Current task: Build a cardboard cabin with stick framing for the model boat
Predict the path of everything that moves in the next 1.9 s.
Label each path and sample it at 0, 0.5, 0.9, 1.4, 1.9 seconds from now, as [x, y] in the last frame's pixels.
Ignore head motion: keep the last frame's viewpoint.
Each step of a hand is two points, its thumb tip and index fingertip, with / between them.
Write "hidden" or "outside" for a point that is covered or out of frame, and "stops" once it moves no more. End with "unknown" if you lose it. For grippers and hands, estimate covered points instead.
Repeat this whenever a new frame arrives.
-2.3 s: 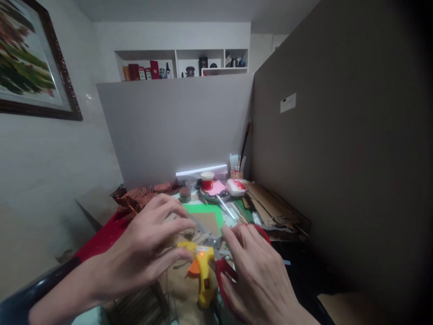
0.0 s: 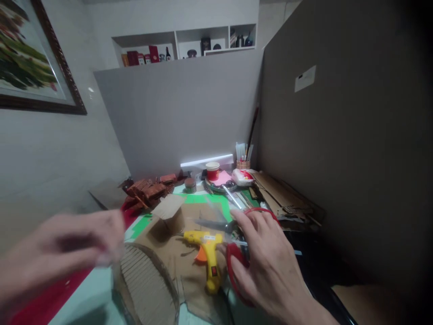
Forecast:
red-handled scissors: [233, 232] [233, 228] [233, 228] [240, 230] [246, 228]
cardboard cabin with corrugated roof: [170, 216] [170, 216] [173, 212] [174, 201] [196, 240]
right hand: [238, 243]/[231, 212] [233, 238]/[231, 213] [231, 239]/[230, 215] [219, 240]/[222, 225] [224, 249]/[229, 226]

